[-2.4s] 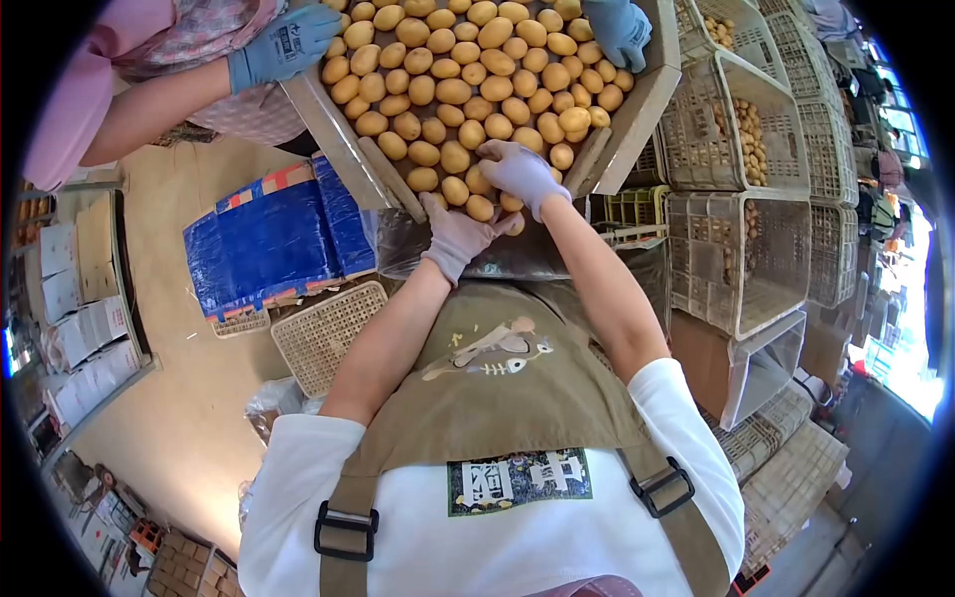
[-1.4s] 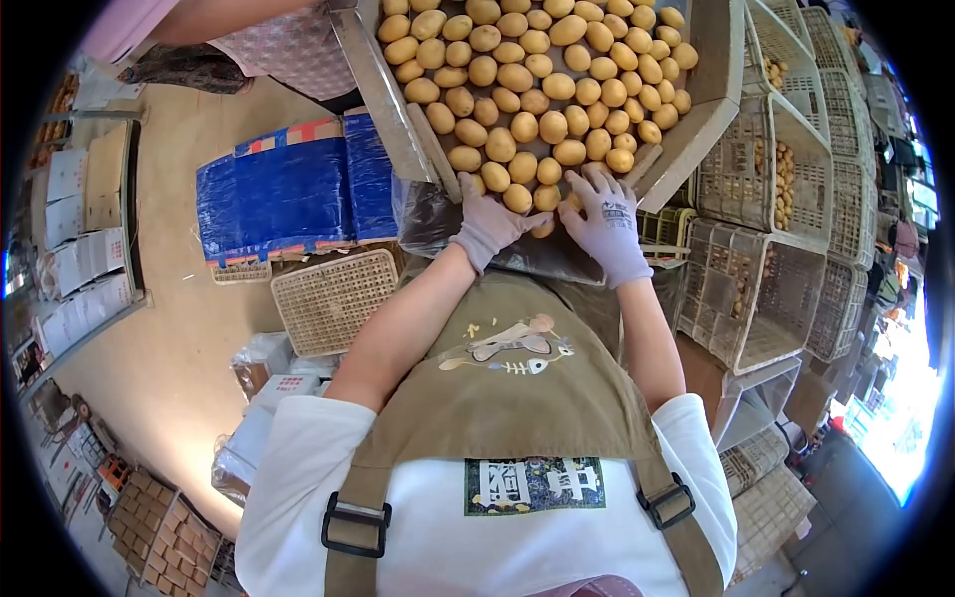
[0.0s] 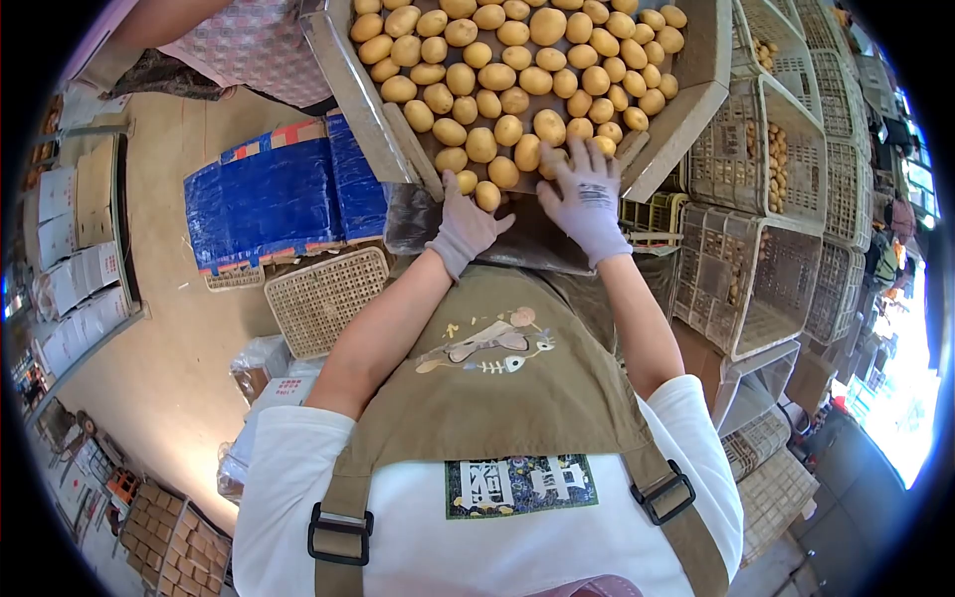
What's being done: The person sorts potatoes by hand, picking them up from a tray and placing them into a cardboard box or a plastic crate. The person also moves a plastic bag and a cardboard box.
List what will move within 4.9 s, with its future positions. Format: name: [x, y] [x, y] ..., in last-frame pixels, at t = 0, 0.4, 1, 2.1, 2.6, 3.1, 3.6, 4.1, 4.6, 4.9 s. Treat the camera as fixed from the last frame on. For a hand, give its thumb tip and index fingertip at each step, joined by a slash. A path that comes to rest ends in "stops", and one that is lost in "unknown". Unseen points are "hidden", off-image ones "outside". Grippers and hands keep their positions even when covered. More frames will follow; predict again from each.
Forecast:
yellow potato: hidden [545, 184] [758, 337] [774, 398] hidden hidden hidden hidden hidden hidden
yellow potato: hidden hidden hidden hidden hidden hidden hidden [560, 54] [783, 372] hidden
left hand: [448, 167]/[489, 168] [450, 164]/[493, 169] [453, 157]/[520, 165] [458, 158]/[519, 164] [444, 168]/[485, 170] [439, 163]/[486, 161] [444, 160]/[490, 161] [439, 163]/[500, 157] [467, 151]/[513, 145] [487, 160]/[524, 150]
right hand: [546, 187]/[545, 144] [537, 194]/[534, 161] [764, 347]/[762, 332] [782, 383]/[782, 367] [562, 177]/[574, 137] [520, 170]/[508, 141] [566, 123]/[571, 110] [533, 79]/[562, 52] [783, 368]/[778, 360] [701, 225]/[706, 211]

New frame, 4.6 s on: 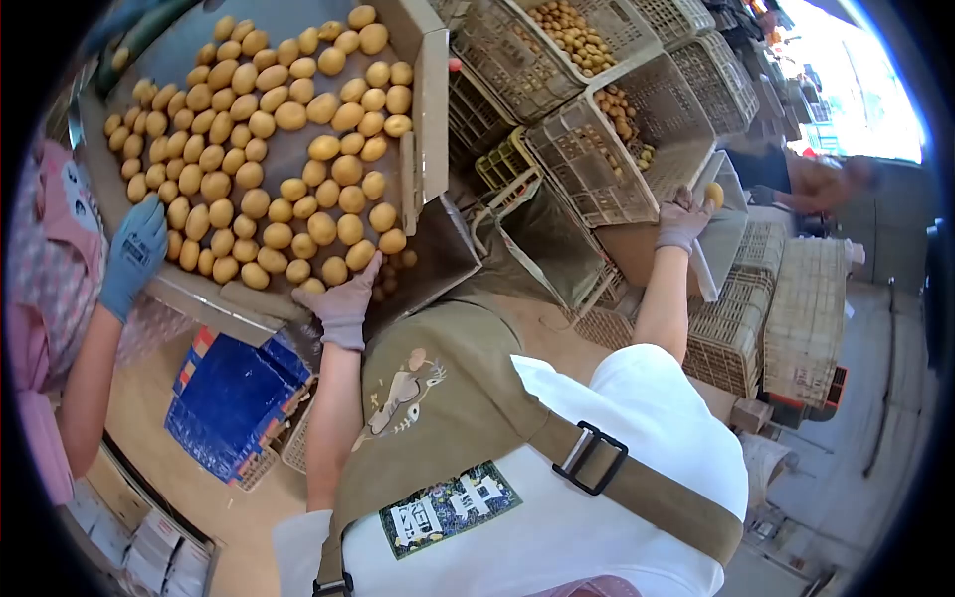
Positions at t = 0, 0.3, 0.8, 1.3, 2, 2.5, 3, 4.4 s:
yellow potato: hidden hidden hidden hidden [327, 221] [328, 226] [385, 220] hidden
right hand: [710, 193]/[700, 189] [502, 161]/[499, 145] [348, 249]/[326, 221] [310, 241]/[301, 227] [343, 235]/[326, 217] [344, 254]/[328, 229] [394, 231]/[371, 193] [395, 289]/[366, 257]

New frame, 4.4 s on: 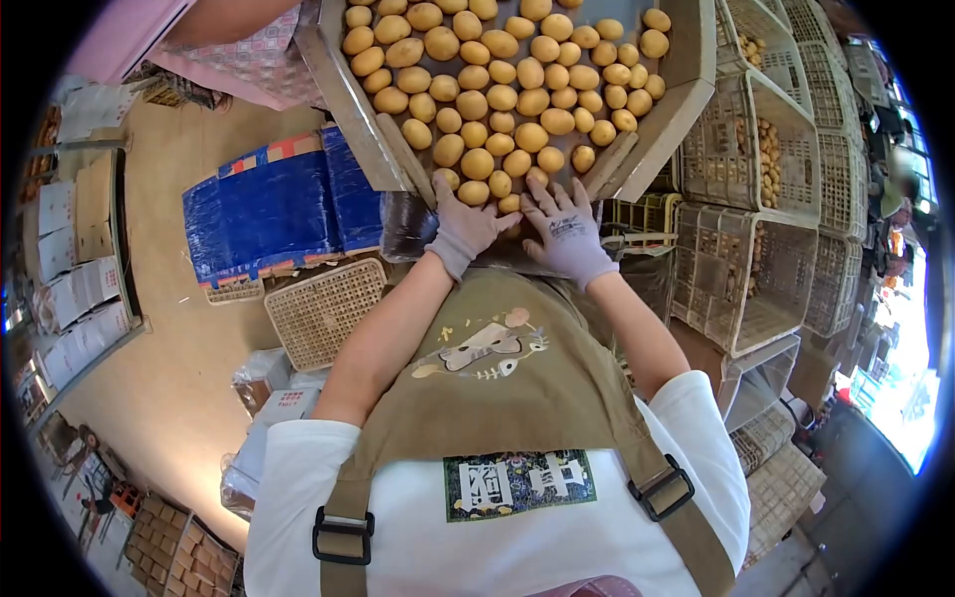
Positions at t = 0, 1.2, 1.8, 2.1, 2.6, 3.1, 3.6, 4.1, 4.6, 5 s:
yellow potato: hidden [563, 165] [544, 155] hidden hidden hidden hidden hidden hidden hidden
yellow potato: hidden hidden hidden [558, 141] [670, 124] hidden hidden hidden hidden hidden
yellow potato: hidden hidden hidden hidden hidden hidden hidden hidden [534, 65] [671, 231]
left hand: [438, 169]/[491, 165] [451, 164]/[505, 162] [441, 170]/[489, 173] [472, 175]/[489, 179] [449, 169]/[494, 161] [449, 166]/[477, 167] [427, 165]/[489, 163] unknown
right hand: [529, 242]/[527, 198] [550, 179]/[576, 156] [541, 166]/[552, 135] [548, 147]/[544, 125] [638, 141]/[651, 117] [550, 157]/[548, 128] [492, 137]/[498, 119] [517, 152]/[515, 119] [531, 83]/[523, 59] [660, 238]/[673, 216]

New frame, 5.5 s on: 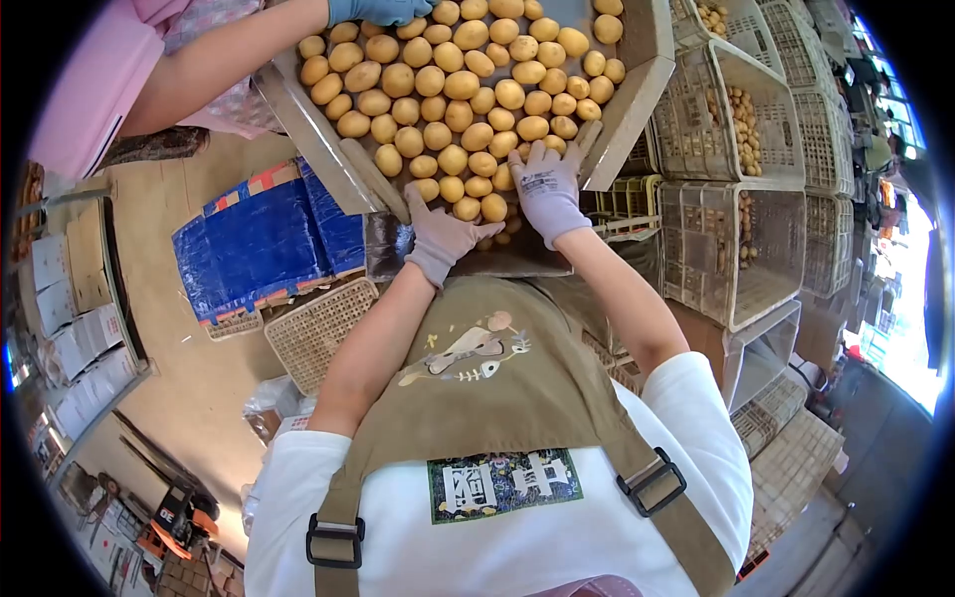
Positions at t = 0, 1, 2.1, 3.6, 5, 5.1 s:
left hand: [408, 180]/[463, 173] [408, 180]/[469, 172] [432, 194]/[460, 171] [406, 178]/[465, 170] stops
right hand: [530, 173]/[522, 156] [559, 143]/[562, 134] [417, 184]/[428, 148] [625, 166]/[650, 131] [500, 179]/[476, 172] [527, 182]/[504, 176]

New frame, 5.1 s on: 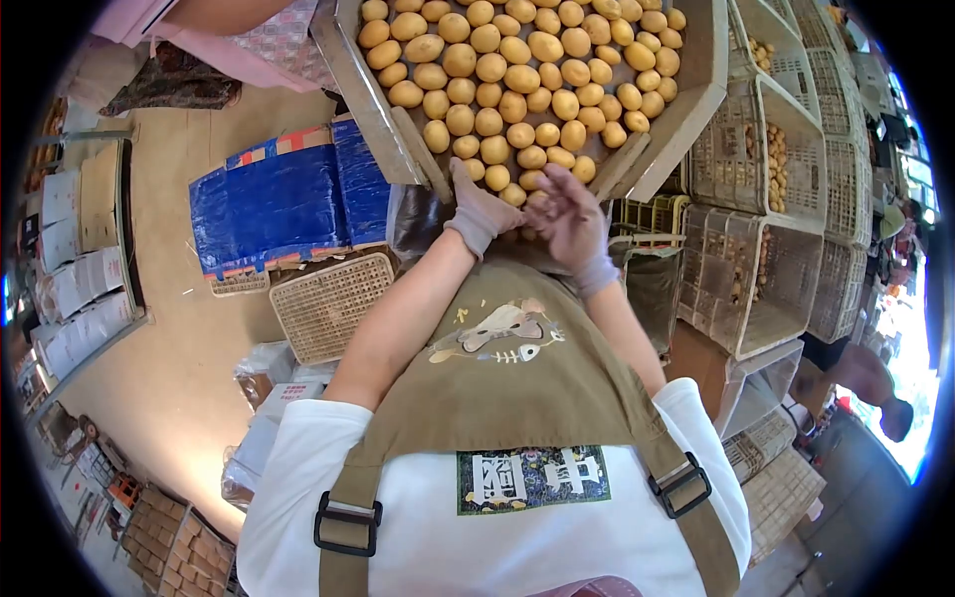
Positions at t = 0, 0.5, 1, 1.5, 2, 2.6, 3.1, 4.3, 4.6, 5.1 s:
yellow potato: hidden hidden hidden hidden hidden [520, 241] [594, 219] hidden hidden hidden
left hand: [449, 155]/[517, 161] [480, 147]/[517, 165] [493, 154]/[507, 202] [498, 169]/[496, 198] [508, 163]/[514, 182] [561, 214]/[541, 157] [463, 139]/[520, 151] [458, 160]/[502, 164] [463, 169]/[492, 172] [456, 163]/[487, 167]
right hand: [576, 181]/[553, 172] [528, 263]/[529, 250] [389, 222]/[395, 193] [436, 200]/[432, 198] [435, 211]/[439, 207] [524, 238]/[510, 229] [606, 231]/[593, 201] [550, 200]/[561, 159] [538, 175]/[538, 144] [550, 163]/[548, 134]

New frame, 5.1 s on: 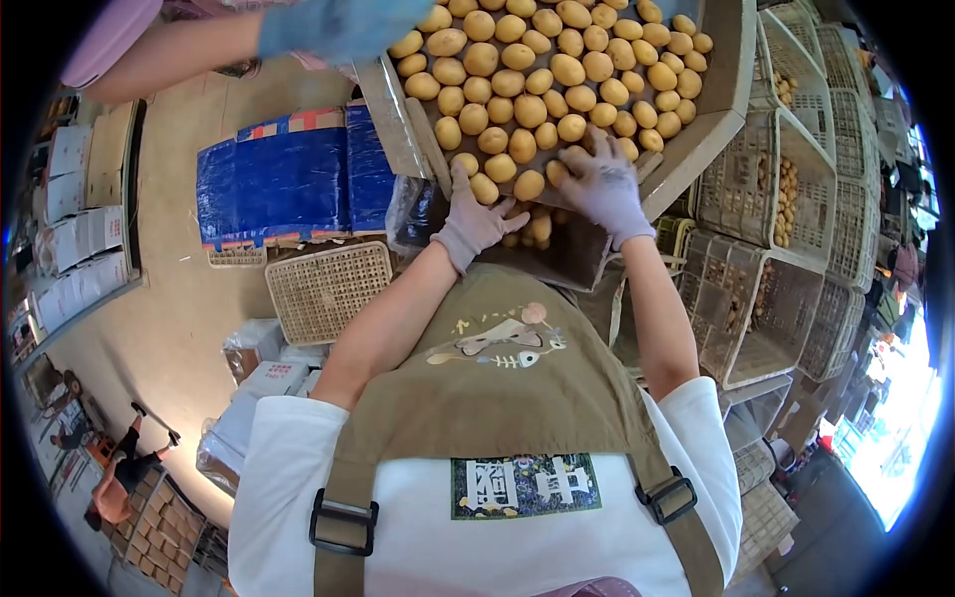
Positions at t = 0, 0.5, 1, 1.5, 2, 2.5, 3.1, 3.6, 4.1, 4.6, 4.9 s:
yellow potato: hidden hidden [616, 63] [615, 80] [641, 153] [624, 160] [891, 455] hidden hidden hidden hidden
left hand: [464, 161]/[495, 168] [465, 159]/[500, 169] [463, 162]/[508, 171] [463, 162]/[506, 173] [467, 160]/[512, 168] [481, 163]/[535, 178] [482, 164]/[531, 179] [482, 161]/[532, 169] [503, 168]/[533, 171] [474, 161]/[522, 172] [460, 160]/[520, 171]
right hand: [558, 171]/[560, 142] [592, 130]/[597, 115] [622, 76]/[631, 69] [618, 74]/[629, 57] [662, 143]/[632, 124] [652, 163]/[633, 135] [867, 409]/[909, 392] [721, 155]/[729, 131] [563, 171]/[574, 140] [546, 232]/[541, 206] [562, 179]/[564, 152]

